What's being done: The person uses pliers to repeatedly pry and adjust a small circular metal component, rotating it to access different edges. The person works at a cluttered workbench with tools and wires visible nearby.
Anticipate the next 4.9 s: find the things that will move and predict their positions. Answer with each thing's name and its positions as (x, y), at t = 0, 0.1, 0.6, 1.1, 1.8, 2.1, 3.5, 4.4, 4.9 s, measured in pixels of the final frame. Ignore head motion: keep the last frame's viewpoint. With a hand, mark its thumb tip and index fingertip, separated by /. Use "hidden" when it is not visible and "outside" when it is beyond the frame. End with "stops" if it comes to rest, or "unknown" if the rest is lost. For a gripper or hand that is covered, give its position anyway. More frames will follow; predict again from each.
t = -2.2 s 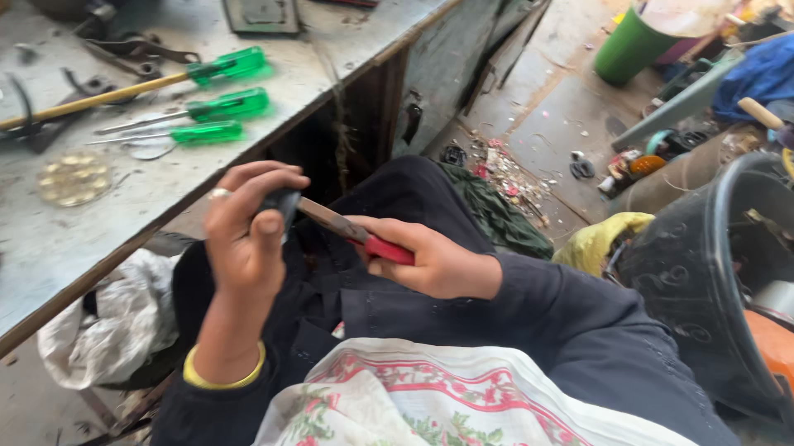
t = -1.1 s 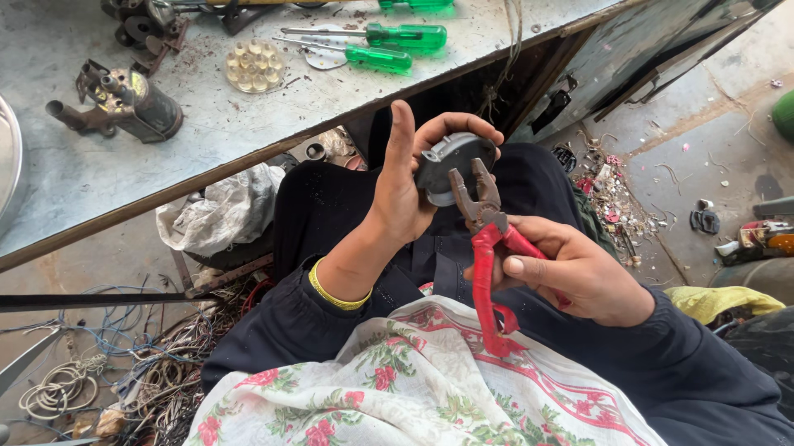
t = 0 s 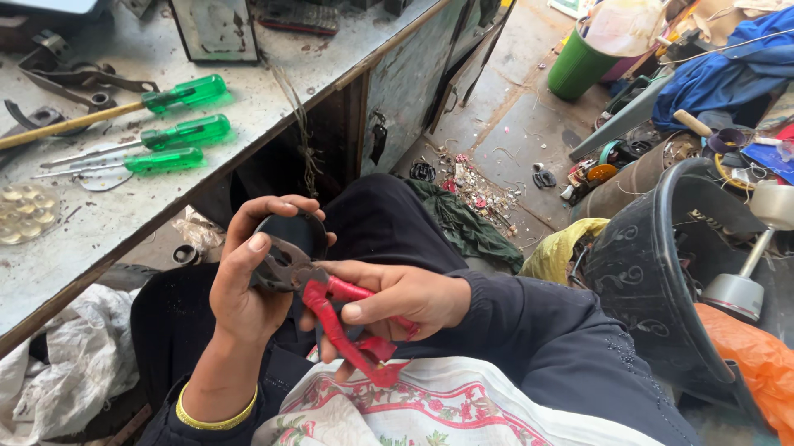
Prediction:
red-handled pliers: (316, 282) (317, 284) (324, 285) (338, 284) (341, 284) (340, 281) (377, 298) (378, 293) (363, 297)
round dark grey metal cover: (288, 248) (287, 249) (280, 257) (290, 263) (278, 268) (278, 263) (309, 263) (303, 259) (298, 265)
left hand: (259, 239)/(288, 211) (259, 237)/(285, 209) (271, 247)/(293, 217) (260, 314)/(283, 209) (310, 300)/(304, 230) (301, 295)/(307, 224) (286, 305)/(355, 231) (294, 297)/(347, 227) (302, 301)/(339, 228)
right hand: (348, 312)/(299, 280) (345, 313)/(295, 271) (356, 315)/(298, 270) (364, 305)/(313, 293) (347, 310)/(326, 316) (344, 302)/(315, 296) (392, 314)/(344, 325) (391, 313)/(360, 310) (379, 321)/(343, 319)

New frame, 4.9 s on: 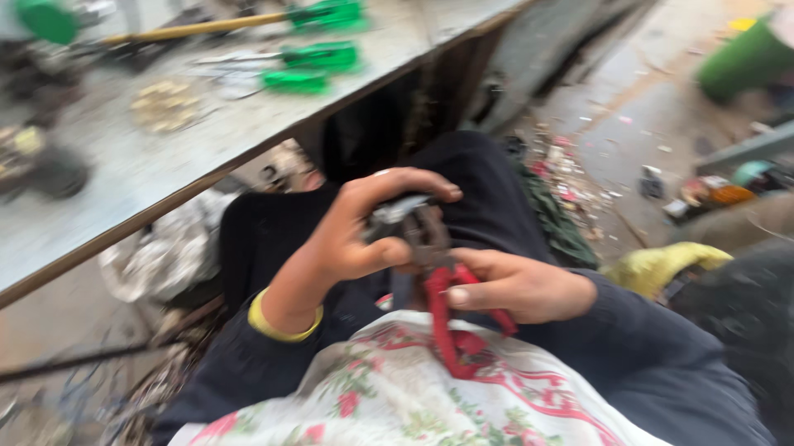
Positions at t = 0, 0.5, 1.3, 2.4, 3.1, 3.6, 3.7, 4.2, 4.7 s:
red-handled pliers: (442, 264) (436, 273) (442, 246) (438, 220) (438, 212) (462, 191) (464, 189) (443, 210) (444, 218)
round dark grey metal cover: (397, 217) (379, 230) (383, 219) (382, 200) (379, 203) (412, 211) (419, 214) (393, 222) (392, 233)
left hand: (399, 256)/(441, 189) (384, 275)/(420, 196) (423, 241)/(412, 184) (412, 193)/(395, 175) (407, 185)/(400, 180) (446, 228)/(426, 183) (454, 233)/(432, 181) (410, 230)/(426, 199) (401, 221)/(437, 200)
right hand: (454, 293)/(415, 279) (449, 295)/(389, 288) (423, 270)/(413, 244) (431, 228)/(420, 198) (424, 230)/(417, 203) (437, 207)/(437, 194) (437, 203)/(440, 190) (422, 224)/(417, 212) (425, 233)/(404, 209)

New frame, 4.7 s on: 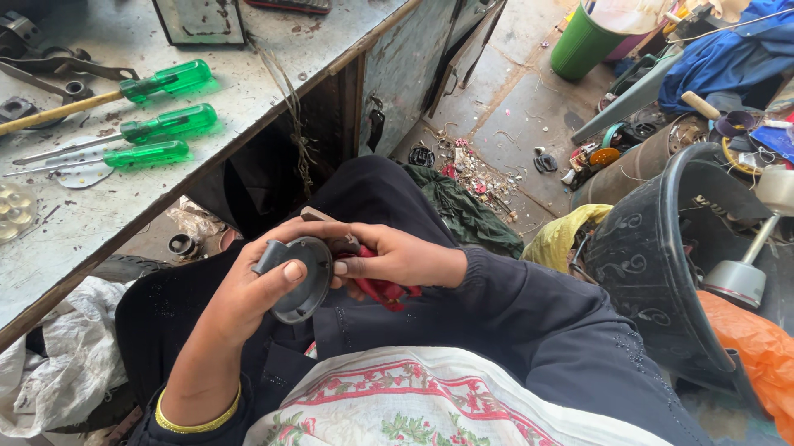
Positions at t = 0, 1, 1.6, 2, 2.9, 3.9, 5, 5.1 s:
red-handled pliers: (355, 247) (331, 241) (353, 263) (352, 246) (361, 204) (438, 165) (353, 242) (353, 246)
round dark grey metal cover: (299, 279) (275, 280) (141, 318) (186, 304) (212, 295) (230, 292) (246, 256) (248, 254)
left hand: (300, 266)/(339, 233) (264, 270)/(311, 210) (47, 345)/(141, 220) (127, 311)/(173, 221) (149, 311)/(204, 221) (141, 308)/(230, 232) (155, 252)/(237, 210) (172, 247)/(237, 209)
right hand: (339, 267)/(315, 248) (342, 265)/(338, 250) (369, 286)/(361, 265) (371, 263)/(361, 252) (382, 214)/(373, 207) (450, 189)/(441, 165) (371, 253)/(363, 245) (371, 257)/(364, 249)

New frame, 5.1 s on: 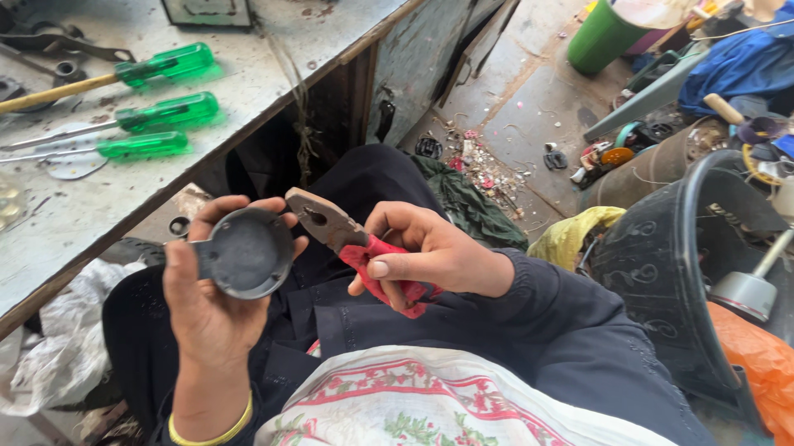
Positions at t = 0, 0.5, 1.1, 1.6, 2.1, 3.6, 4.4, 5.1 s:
red-handled pliers: (359, 249) (364, 281) (327, 304) (337, 293) (330, 301) (331, 306) (376, 288) (367, 271)
round dark grey metal cover: (248, 253) (285, 247) (271, 267) (273, 270) (271, 275) (272, 275) (282, 276) (283, 265)
left hand: (169, 246)/(238, 203) (223, 232)/(294, 200) (214, 261)/(280, 226) (239, 272)/(284, 239) (250, 281)/(293, 244) (244, 286)/(290, 249) (215, 282)/(324, 235) (211, 246)/(321, 219)
right hand: (377, 262)/(370, 252) (383, 283)/(368, 286) (349, 313)/(334, 323) (356, 288)/(352, 312) (353, 300)/(341, 318) (360, 305)/(352, 321) (398, 285)/(385, 300) (394, 272)/(363, 275)

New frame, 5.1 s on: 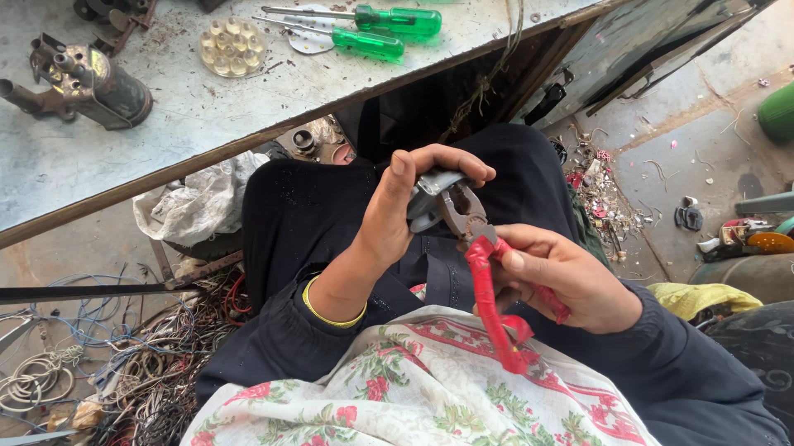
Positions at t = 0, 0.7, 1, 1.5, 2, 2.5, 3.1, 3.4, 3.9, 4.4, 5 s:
red-handled pliers: (484, 240) (486, 244) (480, 245) (481, 244) (488, 244) (492, 241) (490, 221) (473, 204) (509, 187) (482, 193) (500, 173)
round dark grey metal cover: (432, 199) (429, 195) (429, 198) (429, 197) (428, 198) (428, 193) (432, 184) (411, 185) (436, 229) stops
left hand: (389, 155)/(476, 172) (389, 164)/(468, 166) (385, 149)/(471, 175) (392, 156)/(469, 174) (389, 169)/(471, 179) (361, 155)/(464, 161) (396, 142)/(439, 128) (382, 154)/(409, 139) (460, 239)/(474, 203) (456, 216)/(465, 187) (435, 184)/(457, 173)
right hand: (514, 252)/(475, 243) (520, 248)/(464, 237) (514, 253)/(463, 237) (514, 256)/(464, 237) (531, 273)/(468, 226) (510, 274)/(466, 243) (504, 246)/(474, 215) (490, 233)/(457, 204) (522, 223)/(505, 169) (494, 230)/(493, 196) (512, 213)/(485, 172)

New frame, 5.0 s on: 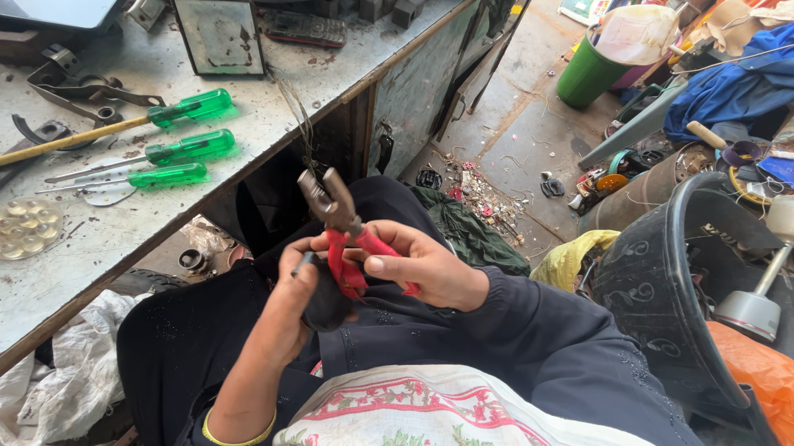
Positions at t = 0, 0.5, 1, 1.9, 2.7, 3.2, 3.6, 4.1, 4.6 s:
red-handled pliers: (349, 232) (345, 230) (318, 267) (351, 258) (325, 271) (326, 269) (349, 265) (365, 270) (363, 274)
round dark grey metal cover: (321, 295) (283, 271) (242, 263) (281, 257) (256, 269) (256, 270) (265, 257) (280, 263) (280, 265)
left hand: (301, 262)/(325, 241) (238, 247)/(275, 236) (184, 258)/(231, 226) (248, 248)/(282, 212) (223, 272)/(256, 227) (230, 269)/(258, 226) (268, 262)/(282, 220) (295, 266)/(299, 226) (299, 267)/(298, 224)
right hand: (370, 262)/(339, 235) (375, 259)/(340, 234) (370, 298)/(328, 279) (407, 280)/(363, 266) (376, 293)/(341, 284) (370, 289)/(335, 284) (389, 288)/(353, 274) (393, 303)/(356, 291) (387, 306)/(343, 286)

